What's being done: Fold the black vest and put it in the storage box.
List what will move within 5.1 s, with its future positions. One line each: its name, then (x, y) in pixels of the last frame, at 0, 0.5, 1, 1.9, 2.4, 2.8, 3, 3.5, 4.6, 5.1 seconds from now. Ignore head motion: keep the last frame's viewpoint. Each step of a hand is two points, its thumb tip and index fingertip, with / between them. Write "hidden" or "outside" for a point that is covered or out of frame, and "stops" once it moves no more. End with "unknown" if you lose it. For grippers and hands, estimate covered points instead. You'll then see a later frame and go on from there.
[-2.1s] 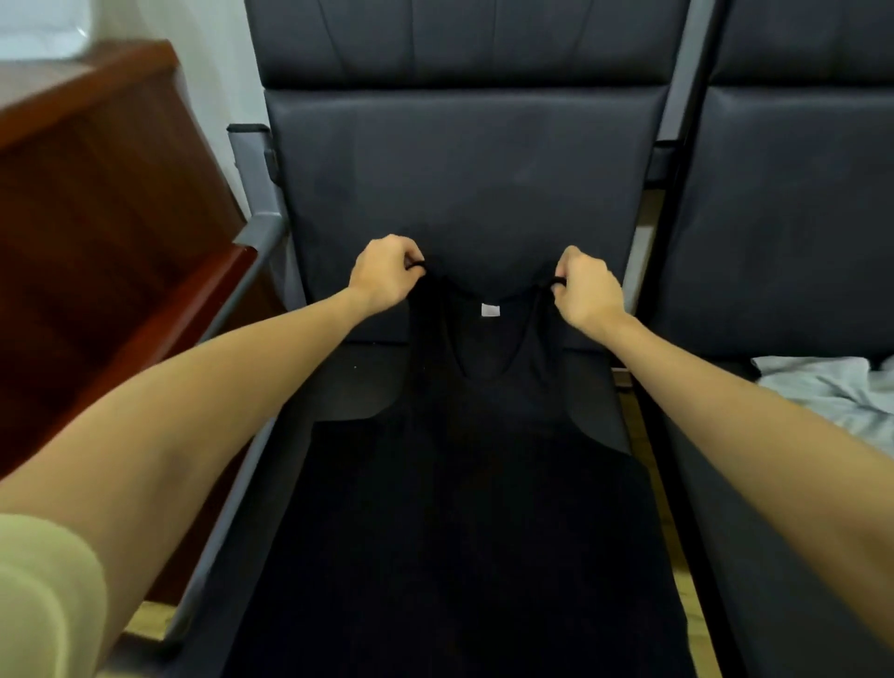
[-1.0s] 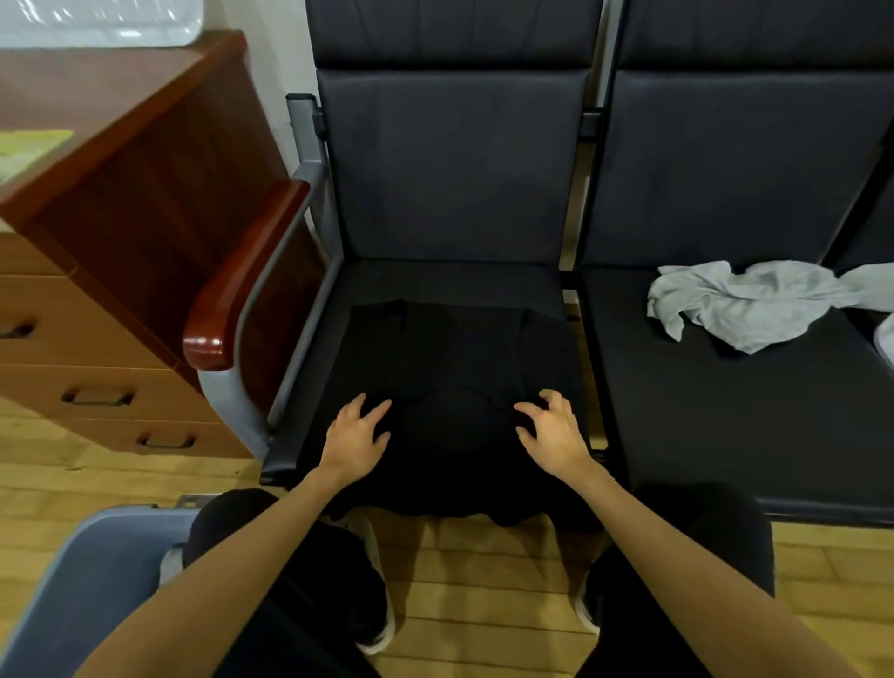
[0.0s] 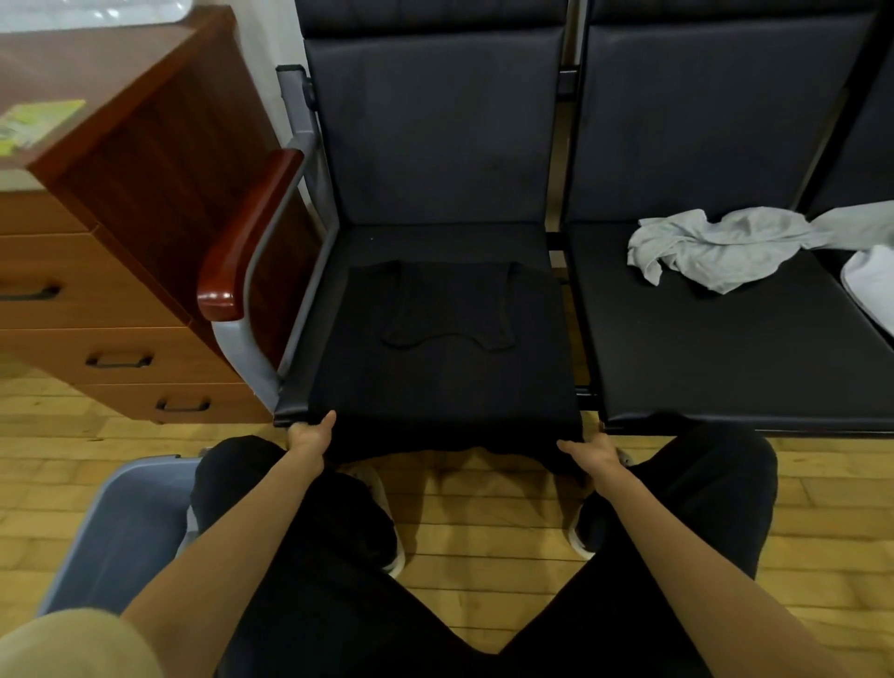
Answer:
black vest: (447, 363) (444, 386) (446, 355) (449, 331) (445, 326) (440, 331) (444, 327) (443, 330) (409, 327) (407, 324)
left hand: (335, 412)/(318, 423) (281, 390)/(283, 404) (287, 330)/(288, 334) (331, 287)/(326, 289) (333, 359)/(312, 368) (308, 365)/(290, 358) (363, 349)/(362, 327) (563, 370)/(562, 355) (430, 364)/(433, 370) (484, 356)/(465, 344)
right hand: (556, 439)/(568, 444) (607, 409)/(607, 411) (606, 340)/(600, 334) (562, 280)/(563, 279) (463, 346)/(459, 320) (458, 365)/(454, 336) (499, 304)/(495, 290) (528, 296)/(542, 281) (452, 267)/(456, 268) (468, 290)/(495, 282)

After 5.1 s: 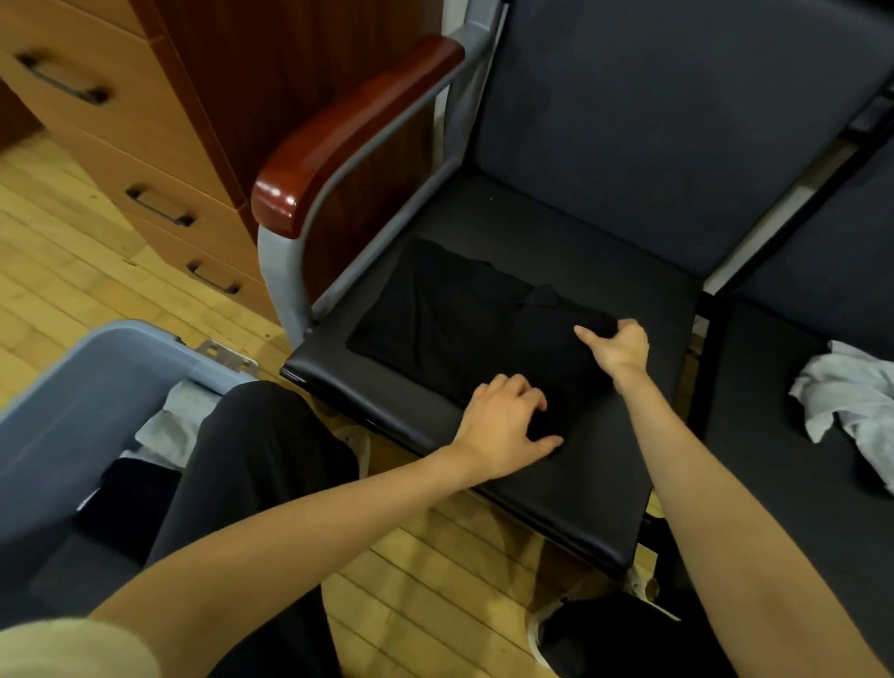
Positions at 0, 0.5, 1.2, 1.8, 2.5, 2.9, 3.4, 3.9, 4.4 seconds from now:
black vest: (482, 333) (536, 366) (538, 390) (518, 384) (396, 341) (49, 407) (67, 554) (125, 510) (153, 506)
left hand: (558, 435)/(540, 402) (556, 468)/(539, 467) (469, 370)/(471, 376) (462, 373)/(422, 387) (289, 271)/(277, 259) outside outside/(4, 520) (77, 466)/(80, 458) (83, 423)/(67, 382)
right hand: (574, 327)/(609, 330) (648, 386)/(677, 384) (583, 296)/(592, 292) (545, 340)/(577, 334) (473, 288)/(510, 279) (139, 349)/(199, 321) (122, 554)/(178, 526) (157, 526)/(206, 509) (143, 448)/(205, 391)

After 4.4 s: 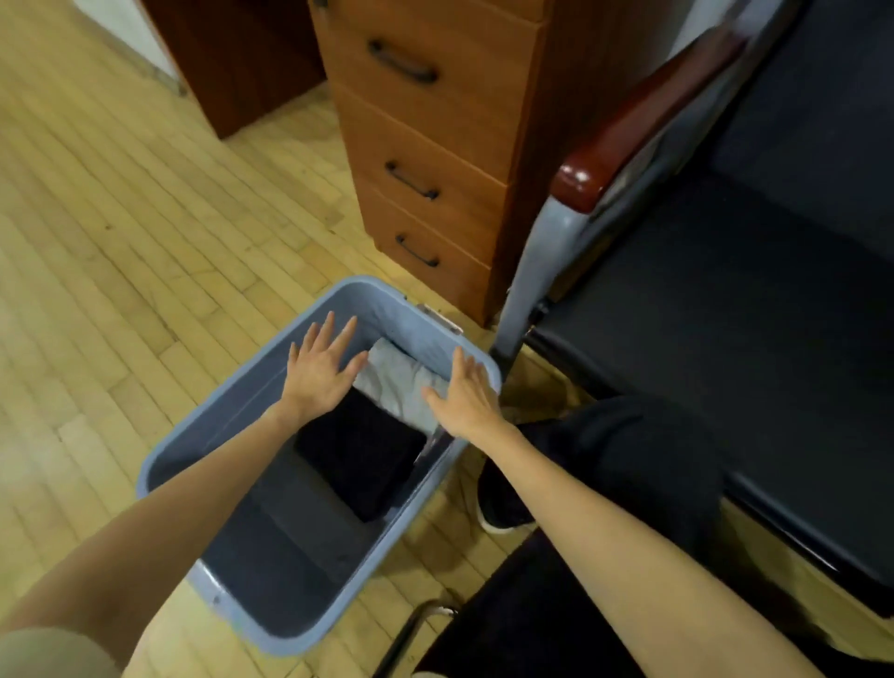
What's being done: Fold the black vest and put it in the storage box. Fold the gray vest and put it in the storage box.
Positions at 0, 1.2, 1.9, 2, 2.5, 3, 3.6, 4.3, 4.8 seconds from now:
gray vest: outside outside outside outside outside outside (803, 327) (714, 394) (747, 394)
left hand: (368, 353)/(354, 318) outside outside outside outside outside (860, 196)/outside (847, 387)/(868, 362) outside
right hand: (422, 382)/(463, 343) outside outside outside outside outside outside outside outside

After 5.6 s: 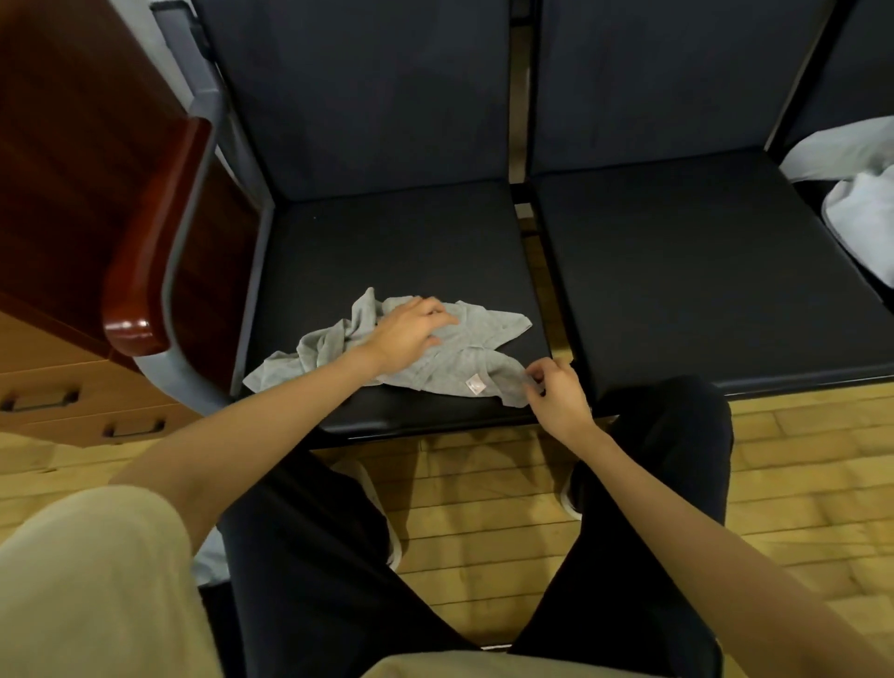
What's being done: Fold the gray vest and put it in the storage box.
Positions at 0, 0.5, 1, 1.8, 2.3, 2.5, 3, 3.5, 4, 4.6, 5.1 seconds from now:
gray vest: (419, 356) (425, 352) (401, 335) hidden (396, 292) (418, 325) (428, 313) (434, 335) (432, 330) (422, 325) (418, 327)
left hand: (436, 340)/(451, 320) (452, 331)/(448, 324) (329, 285)/(320, 265) unknown
right hand: (526, 380)/(528, 369) (531, 370)/(539, 367) (543, 269)/(532, 256) unknown

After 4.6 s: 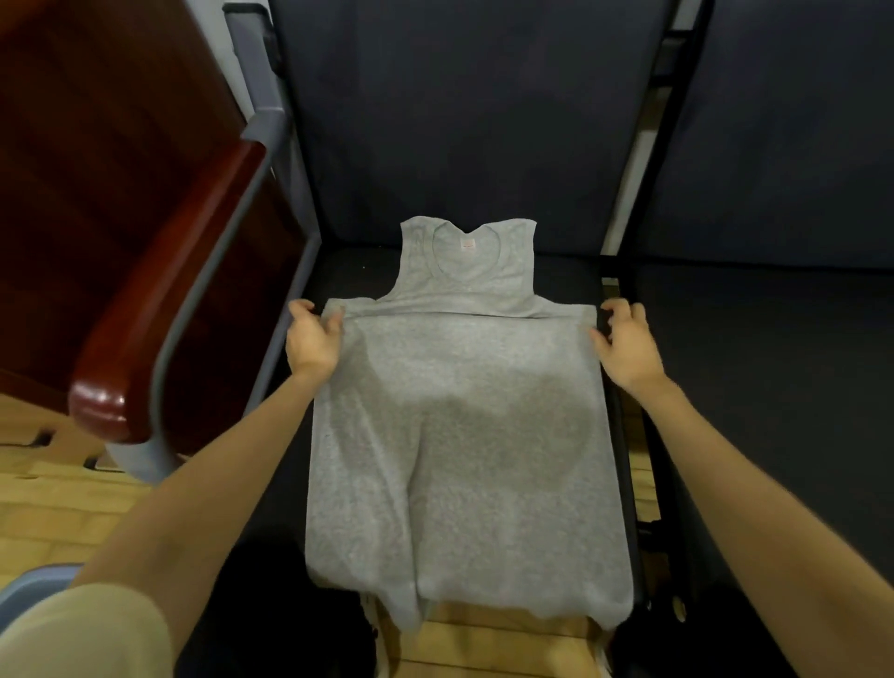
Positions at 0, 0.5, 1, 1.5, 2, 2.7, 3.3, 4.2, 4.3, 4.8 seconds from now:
gray vest: (468, 426) (466, 440) (459, 483) (462, 435) (462, 424) (462, 419) (465, 390) (467, 494) (469, 500) (466, 481)
left hand: (338, 312)/(314, 309) (320, 494)/(296, 491) (251, 535)/(254, 540) (341, 466)/(328, 422) (407, 364)/(397, 328) (419, 237)/(414, 206) (410, 188)/(404, 187) (363, 509)/(358, 481) (360, 547)/(340, 515) (325, 590)/(296, 569)
right hand: (587, 330)/(605, 310) (577, 540)/(629, 540) (641, 559)/(656, 574) (564, 513)/(585, 459) (516, 379)/(530, 342) (521, 255)/(530, 236) (541, 198)/(536, 187) (563, 507)/(560, 496) (572, 549)/(575, 546) (576, 624)/(618, 592)

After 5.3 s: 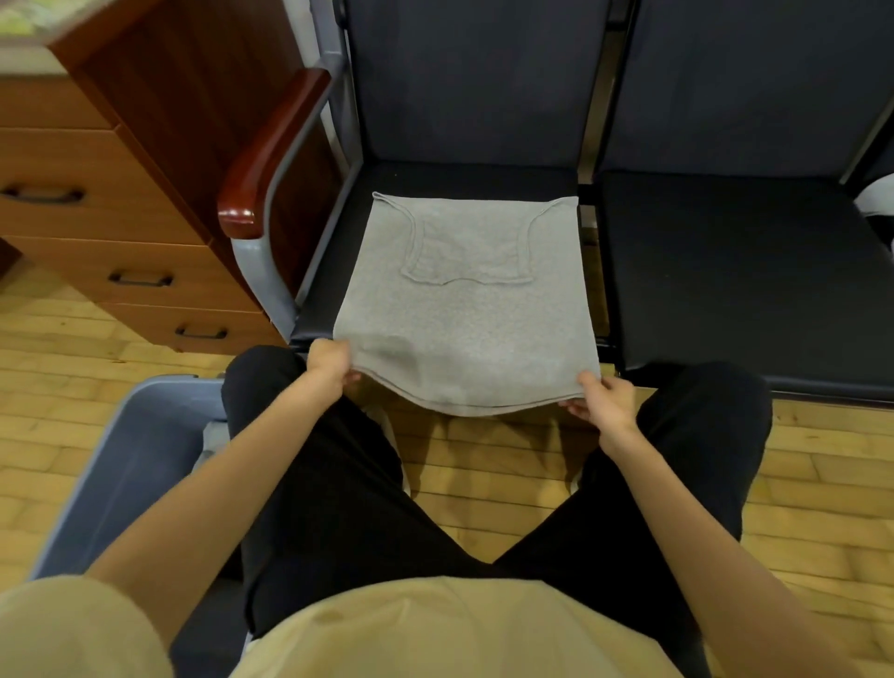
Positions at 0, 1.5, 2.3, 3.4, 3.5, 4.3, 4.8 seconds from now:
gray vest: (468, 308) (472, 248) (471, 243) (478, 281) (477, 280) (496, 286) (511, 300)
left hand: (344, 345)/(351, 348) (403, 200)/(398, 194) (550, 288)/(548, 287) (454, 314)/(450, 319) (450, 309)/(445, 308) (500, 348)/(502, 338) (474, 304)/(469, 292)
right hand: (582, 374)/(575, 377) (553, 201)/(566, 185) (572, 225)/(588, 225) (523, 243)/(530, 242) (527, 245)/(533, 238) (586, 299)/(600, 297) (580, 250)/(571, 249)

